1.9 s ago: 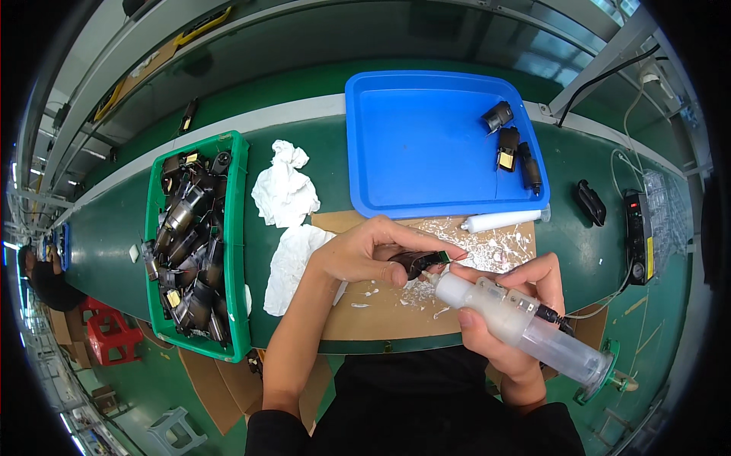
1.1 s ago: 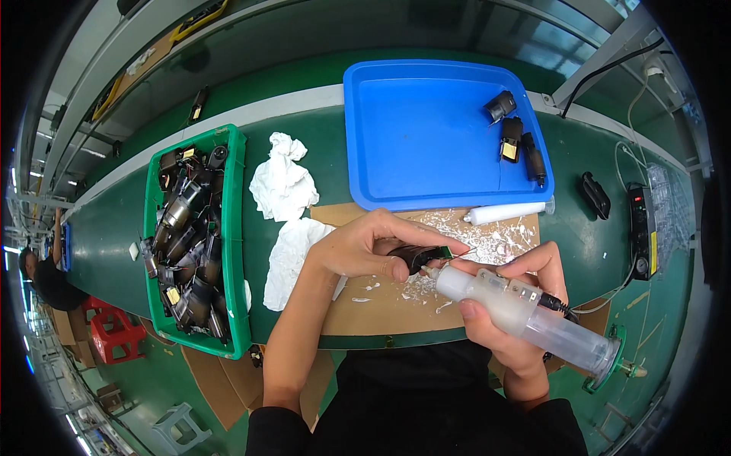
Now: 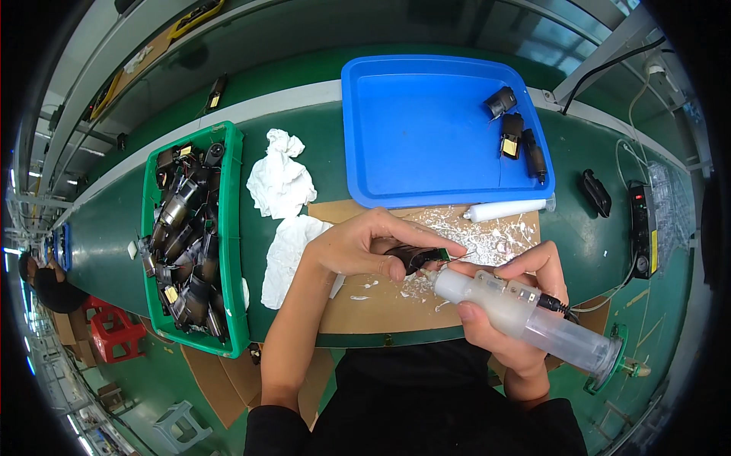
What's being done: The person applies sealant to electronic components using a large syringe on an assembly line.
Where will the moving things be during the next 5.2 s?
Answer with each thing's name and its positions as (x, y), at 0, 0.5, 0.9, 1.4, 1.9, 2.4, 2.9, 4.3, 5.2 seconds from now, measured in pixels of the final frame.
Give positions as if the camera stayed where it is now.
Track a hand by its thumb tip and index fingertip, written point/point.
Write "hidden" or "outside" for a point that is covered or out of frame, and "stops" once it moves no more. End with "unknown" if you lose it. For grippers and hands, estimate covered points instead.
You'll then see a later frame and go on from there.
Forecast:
large clear sealant syringe: (527, 320) (540, 315) (529, 279) (550, 302) (541, 273) (556, 273) (543, 297) stops
black electronic component: (416, 258) (385, 233) hidden hidden hidden hidden hidden hidden hidden
black electronic component: (499, 101) (499, 101) (499, 101) (512, 96) (442, 69) (375, 160) (418, 209) (425, 224) (426, 226)
left hand: (399, 290)/(453, 244) (402, 269)/(426, 217) (192, 281)/(168, 254) (499, 105)/(494, 88) (416, 69)/(412, 47) (344, 136)/(380, 112) (392, 212)/(443, 193) (406, 230)/(455, 211) (404, 225)/(453, 224)
right hand: (461, 311)/(505, 274) (486, 302)/(527, 259) (492, 266)/(509, 233) (508, 281)/(536, 244) (500, 252)/(525, 216) (508, 250)/(538, 209) (476, 288)/(530, 239) (481, 281)/(517, 242) (478, 288)/(524, 245)

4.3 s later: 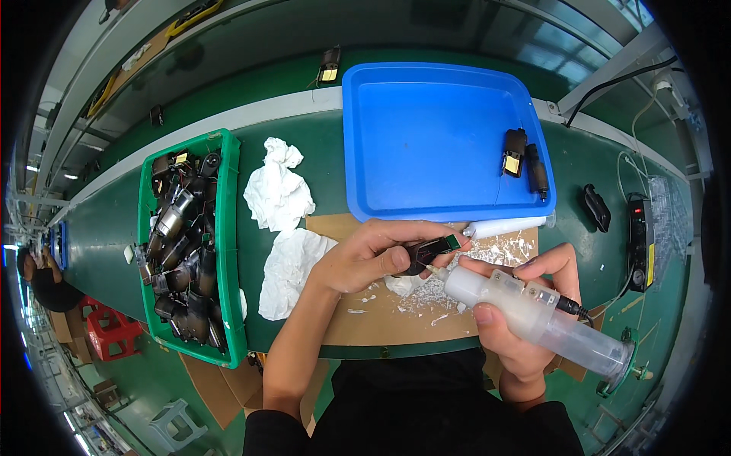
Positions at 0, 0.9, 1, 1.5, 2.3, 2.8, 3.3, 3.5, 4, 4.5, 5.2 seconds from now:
large clear sealant syringe: (537, 321) (538, 324) (540, 324) (525, 295) (514, 312) (501, 299) (543, 293) (573, 312) (551, 311) (550, 300) (548, 294)
black electronic component: (426, 253) (427, 254) (428, 253) (279, 260) hidden hidden hidden hidden hidden hidden hidden
black electronic component: (330, 64) (330, 64) (330, 64) (330, 64) (406, 44) (342, 18) (408, 169) (432, 212) (431, 241) stops
left hand: (408, 260)/(456, 234) (406, 255)/(453, 245) (404, 253)/(451, 239) (288, 270)/(286, 225) (403, 57)/(387, 36) (317, 44)/(327, 31) (373, 165)/(417, 137) (396, 204)/(454, 208) (403, 253)/(444, 229) (407, 256)/(447, 236) (410, 255)/(449, 239)
right hand: (479, 312)/(516, 270) (476, 318)/(523, 275) (473, 321)/(526, 276) (487, 280)/(509, 251) (476, 294)/(490, 271) (460, 276)/(473, 255) (494, 273)/(514, 246) (513, 298)/(560, 258) (473, 308)/(535, 257) (478, 296)/(534, 251) (481, 286)/(532, 244)

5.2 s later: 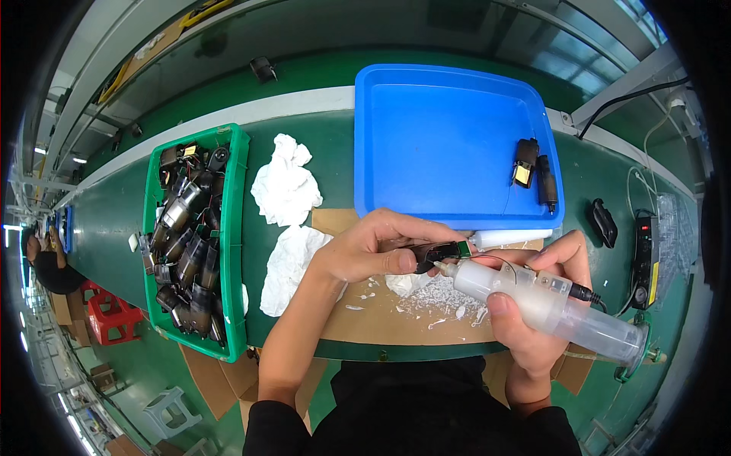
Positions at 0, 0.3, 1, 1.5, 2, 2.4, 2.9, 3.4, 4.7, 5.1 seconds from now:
large clear sealant syringe: (548, 312) (551, 314) (551, 313) (553, 313) (535, 303) (514, 310) (491, 337) (549, 306) (544, 349) (536, 356)
black electronic component: (436, 254) (438, 256) (439, 258) (442, 256) (299, 259) hidden hidden hidden hidden hidden
black electronic component: (263, 68) (263, 68) (263, 68) (263, 68) (263, 68) (263, 68) (346, 60) (423, 118) (482, 254) (482, 258)
left hand: (413, 264)/(453, 248) (414, 265)/(454, 248) (415, 265)/(454, 252) (417, 265)/(457, 250) (332, 264)/(326, 219) (222, 216)/(213, 178) (316, 55)/(328, 43) (358, 96)/(392, 81) (445, 275)/(485, 235) (450, 287)/(484, 249)
right hand: (482, 300)/(536, 260) (487, 301)/(538, 261) (495, 298)/(537, 261) (498, 296)/(540, 260) (498, 294)/(523, 261) (472, 298)/(494, 266) (471, 320)/(489, 292) (511, 284)/(534, 266) (481, 331)/(540, 299) (476, 342)/(533, 308)

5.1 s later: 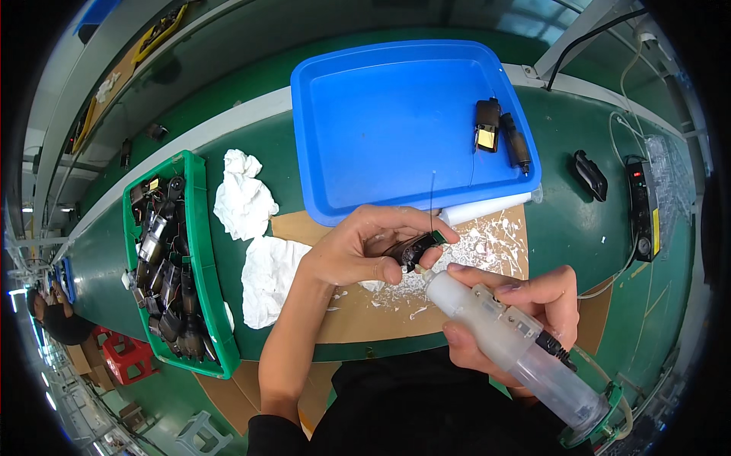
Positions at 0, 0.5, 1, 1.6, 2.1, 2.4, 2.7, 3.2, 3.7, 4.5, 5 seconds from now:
large clear sealant syringe: (516, 349) (517, 351) (520, 351) (526, 349) (541, 345) (507, 298) (504, 305) (507, 312) (508, 279) (521, 343) (519, 342)
black electronic component: (413, 250) (410, 255) (410, 259) (412, 261) (376, 237) hidden hidden hidden hidden hidden hidden
black electronic component with yellow label: (487, 124) (487, 124) (487, 124) (487, 124) (487, 124) (487, 124) (487, 124) (466, 91) (284, 162) (400, 252) (408, 255)
left hand: (396, 283)/(446, 230) (392, 296)/(447, 245) (393, 298)/(448, 251) (394, 298)/(450, 253) (401, 273)/(420, 217) (180, 294)/(154, 263) (286, 189)/(291, 146) (463, 116)/(450, 78) (262, 140)/(304, 113) (362, 265)/(437, 226) (378, 280)/(445, 233)
right hand: (444, 337)/(506, 293) (445, 332)/(491, 298) (447, 342)/(504, 297) (454, 345)/(517, 298) (490, 345)/(545, 283) (463, 286)/(487, 243) (454, 290)/(481, 245) (461, 298)/(488, 251) (455, 260)/(484, 214) (436, 344)/(510, 282) (438, 338)/(503, 281)

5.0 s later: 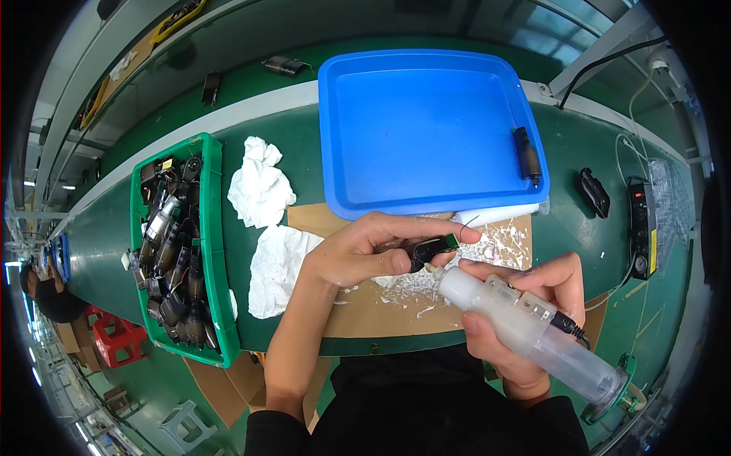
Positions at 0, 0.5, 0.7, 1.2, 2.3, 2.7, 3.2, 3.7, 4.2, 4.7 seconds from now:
large clear sealant syringe: (530, 334) (531, 333) (530, 335) (533, 337) (512, 292) (509, 296) (506, 307) (586, 318) (557, 325) (555, 323)
black electronic component: (283, 65) (283, 65) (283, 65) (283, 65) (283, 65) (283, 65) (386, 18) (461, 213) (448, 247) (445, 248)
left hand: (407, 270)/(462, 233) (405, 273)/(462, 234) (404, 275)/(460, 238) (406, 282)/(461, 246) (184, 272)/(162, 236) (285, 90)/(285, 64) (359, 32)/(374, 10) (409, 216)/(461, 181) (431, 275)/(466, 224) (432, 276)/(464, 227)
right hand: (456, 328)/(517, 278) (462, 326)/(521, 276) (459, 330)/(519, 279) (460, 334)/(520, 284) (471, 279)/(492, 244) (467, 280)/(491, 242) (465, 292)/(492, 252) (544, 324)/(578, 261) (489, 319)/(546, 269) (490, 315)/(546, 270)

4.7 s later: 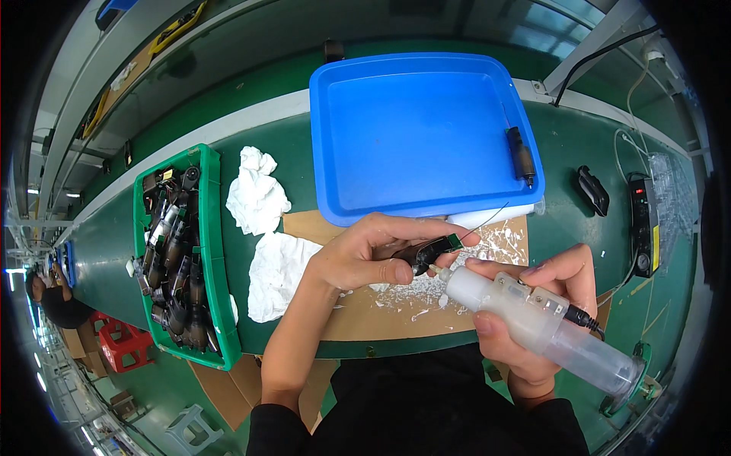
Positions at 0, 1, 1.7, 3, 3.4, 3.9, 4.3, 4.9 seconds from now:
large clear sealant syringe: (541, 328) (545, 330) (548, 327) (495, 307) (533, 282) (562, 323) (526, 336) (516, 340)
black electronic component: (333, 51) (333, 51) (333, 51) (445, 41) outside (386, 211) (407, 246) (408, 253)
left hand: (415, 282)/(453, 231) (414, 297)/(456, 242) (416, 295)/(460, 242) (420, 52)/(445, 44) (358, 22)/(345, 5) (354, 192)/(422, 178) (380, 261)/(442, 224) (385, 276)/(440, 238)
right hand: (474, 320)/(533, 275) (480, 326)/(530, 275) (480, 325)/(537, 275) (457, 289)/(473, 266) (486, 263)/(498, 246) (497, 297)/(535, 262) (444, 326)/(494, 272) (430, 322)/(479, 279)

